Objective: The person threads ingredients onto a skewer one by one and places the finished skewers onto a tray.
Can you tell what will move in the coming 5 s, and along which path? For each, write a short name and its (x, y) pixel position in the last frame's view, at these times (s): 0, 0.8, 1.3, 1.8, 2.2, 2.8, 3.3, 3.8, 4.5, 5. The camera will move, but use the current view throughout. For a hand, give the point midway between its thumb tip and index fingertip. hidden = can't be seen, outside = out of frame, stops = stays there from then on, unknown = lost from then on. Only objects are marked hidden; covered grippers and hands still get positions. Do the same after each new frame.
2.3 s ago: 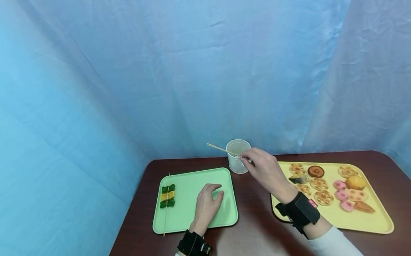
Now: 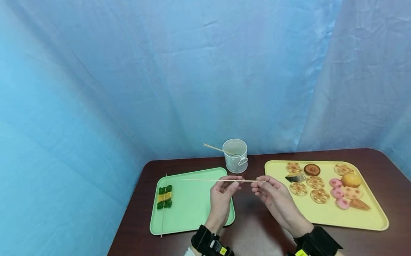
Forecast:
bamboo skewer: (220, 181) (214, 175) (234, 181) (235, 188) (234, 189) (234, 189) (234, 190) (241, 196) (246, 199) (246, 199)
lotus root slice: (298, 188) (298, 188) (298, 188) (298, 188) (296, 188) (296, 191) (290, 183) (288, 177) (286, 176) (283, 176)
left hand: (239, 179) (230, 183) (234, 188) (233, 190) (232, 193) (231, 193) (231, 195) (236, 201) (238, 205) (238, 205)
right hand: (258, 180) (278, 175) (297, 175) (297, 185) (297, 185) (294, 189) (289, 179) (289, 171) (286, 172) (284, 172)

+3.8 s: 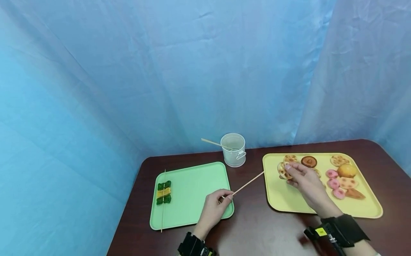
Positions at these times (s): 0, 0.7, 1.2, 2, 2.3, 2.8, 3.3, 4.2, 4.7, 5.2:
bamboo skewer: (240, 190) (245, 193) (245, 193) (248, 190) (249, 188) (251, 187) (252, 187) (255, 184) (251, 184) (248, 185)
lotus root slice: (286, 170) (284, 170) (281, 170) (274, 170) (274, 169) (266, 172) (267, 172) (254, 183) (249, 185) (248, 185)
left hand: (235, 195) (237, 199) (237, 199) (243, 197) (244, 194) (251, 191) (253, 191) (251, 191) (247, 193) (245, 193)
right hand: (286, 165) (284, 165) (282, 166) (277, 168) (277, 166) (269, 170) (269, 170) (275, 166) (291, 164) (292, 169)

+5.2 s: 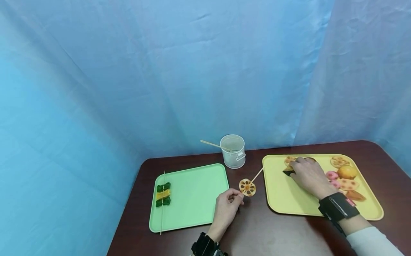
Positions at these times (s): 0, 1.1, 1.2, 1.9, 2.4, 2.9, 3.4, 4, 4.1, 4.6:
bamboo skewer: (248, 186) (247, 187) (249, 188) (251, 191) (252, 192) (252, 192) (252, 193) stops
lotus root slice: (247, 187) (245, 188) (248, 190) (249, 193) (250, 194) (250, 195) (251, 194) (253, 192) stops
dark green and yellow food chunk: (290, 171) (285, 168) (284, 167) (283, 164) (284, 164) (283, 163) (279, 165) (271, 171) (270, 172) (264, 179)
right hand: (292, 171) (284, 165) (284, 164) (286, 160) (286, 160) (286, 160) (282, 162) (273, 170) (272, 171) (267, 178)

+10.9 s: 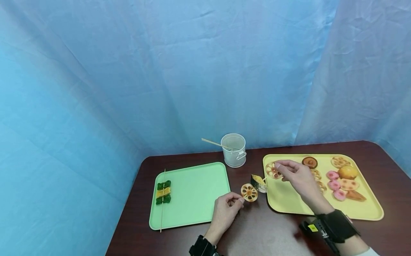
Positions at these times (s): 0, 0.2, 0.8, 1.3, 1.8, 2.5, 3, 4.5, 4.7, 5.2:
bamboo skewer: (250, 192) (250, 192) (247, 190) (228, 189) (205, 188) (183, 193) (178, 197) stops
lotus root slice: (249, 193) (249, 193) (246, 191) (227, 190) (205, 188) (183, 191) (178, 194) stops
dark green and yellow food chunk: (259, 183) (258, 183) (255, 182) (235, 181) (211, 178) (182, 180) (178, 184) stops
lotus root slice: (274, 171) (271, 172) (264, 173) (243, 172) (218, 168) (183, 169) (178, 175) stops
left hand: (245, 199) (245, 199) (242, 198) (223, 197) (202, 195) (186, 199) (181, 203) (234, 152) (234, 153) (230, 152)
right hand: (276, 163) (273, 165) (271, 167) (276, 166) (278, 166) (273, 169) (271, 171) (271, 174) stops

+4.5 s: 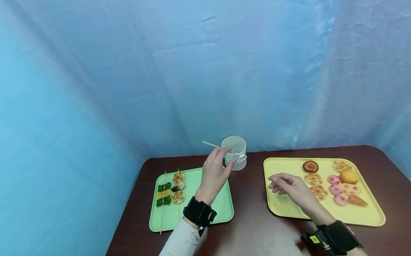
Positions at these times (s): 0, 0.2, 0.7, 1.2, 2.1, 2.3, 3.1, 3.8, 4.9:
bamboo skewer: hidden hidden (225, 150) (225, 155) (248, 170) (254, 172) (276, 170) (260, 185) (238, 186)
left hand: (234, 155) (234, 155) (230, 154) (218, 157) (232, 172) (235, 175) (242, 177) (251, 195) (235, 192)
right hand: (271, 177) (271, 177) (272, 178) (270, 179) (261, 173) (264, 171) (277, 167) (262, 181) (313, 175)

